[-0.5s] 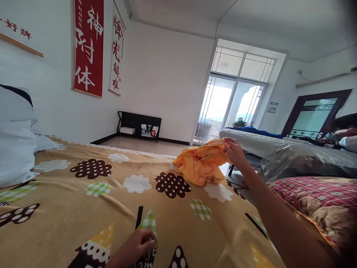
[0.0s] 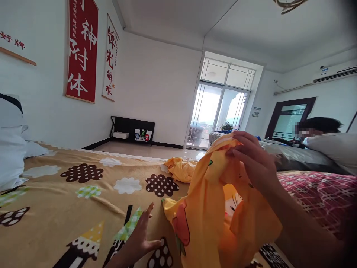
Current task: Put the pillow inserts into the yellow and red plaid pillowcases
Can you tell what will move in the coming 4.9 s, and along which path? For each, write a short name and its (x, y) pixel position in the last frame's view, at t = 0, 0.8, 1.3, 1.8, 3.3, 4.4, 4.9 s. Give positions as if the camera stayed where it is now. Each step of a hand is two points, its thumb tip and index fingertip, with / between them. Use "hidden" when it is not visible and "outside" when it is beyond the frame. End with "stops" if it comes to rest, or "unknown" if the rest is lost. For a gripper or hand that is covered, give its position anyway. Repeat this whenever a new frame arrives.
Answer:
yellow rabbit print pillowcase: (218, 208) (164, 190) (130, 221) (129, 224) (162, 205) (184, 187) (218, 195)
left hand: (159, 240)/(153, 205) (121, 150)/(121, 153) (120, 152)/(111, 161) (142, 163)/(133, 170) (142, 125)/(132, 128) (124, 159)/(127, 156) (135, 202)/(140, 203)
right hand: (233, 151)/(231, 140) (224, 167)/(223, 171) (194, 187)/(188, 185) (162, 203)/(164, 211) (183, 122)/(183, 116) (219, 103)/(237, 118) (235, 112)/(254, 122)

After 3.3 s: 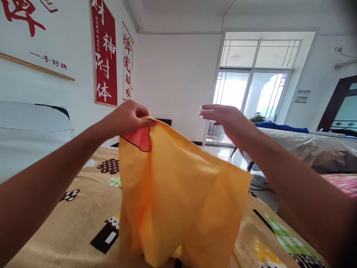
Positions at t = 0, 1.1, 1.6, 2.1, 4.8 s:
yellow rabbit print pillowcase: (178, 197) (200, 182) (241, 194) (240, 190) (227, 197)
left hand: (157, 122)/(148, 125) (143, 154)/(146, 151) (154, 192)/(159, 194) (177, 198)/(170, 202) (129, 195)/(124, 201)
right hand: (198, 117)/(199, 111) (240, 92)/(263, 107) (263, 99)/(290, 110) (292, 73)/(333, 90) (303, 133)/(313, 137)

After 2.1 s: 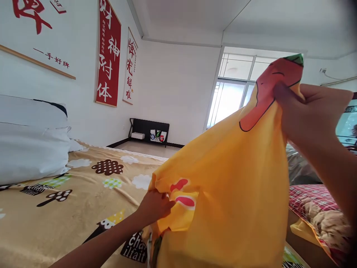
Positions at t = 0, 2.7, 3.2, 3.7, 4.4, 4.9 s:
yellow rabbit print pillowcase: (231, 194) (220, 201) (181, 188) (183, 218) (189, 220) (193, 217)
left hand: (172, 201)/(165, 205) (126, 196)/(120, 202) (100, 144)/(105, 147) (147, 165)/(138, 170) (155, 227)/(156, 213) (139, 226)/(144, 215)
right hand: (277, 92)/(308, 110) (289, 144)/(297, 148) (264, 159)/(266, 162) unknown

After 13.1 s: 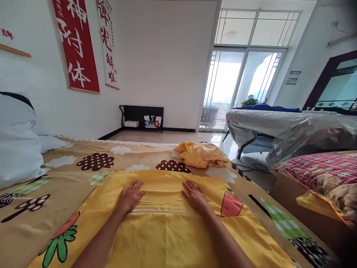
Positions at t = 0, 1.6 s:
left hand: (142, 193)/(142, 184) (41, 211)/(37, 206)
right hand: (184, 192)/(184, 185) (215, 197)/(212, 185)

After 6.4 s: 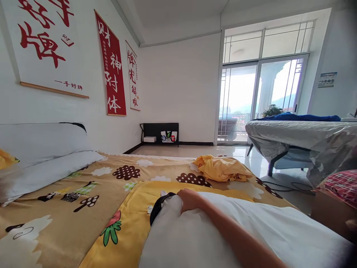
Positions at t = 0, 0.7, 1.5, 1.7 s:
white pillow insert: (234, 238) (227, 233) (216, 228) (218, 234)
right hand: (183, 214)/(179, 205) (197, 182)/(191, 176) (196, 183)/(193, 178) (190, 183)/(192, 185)

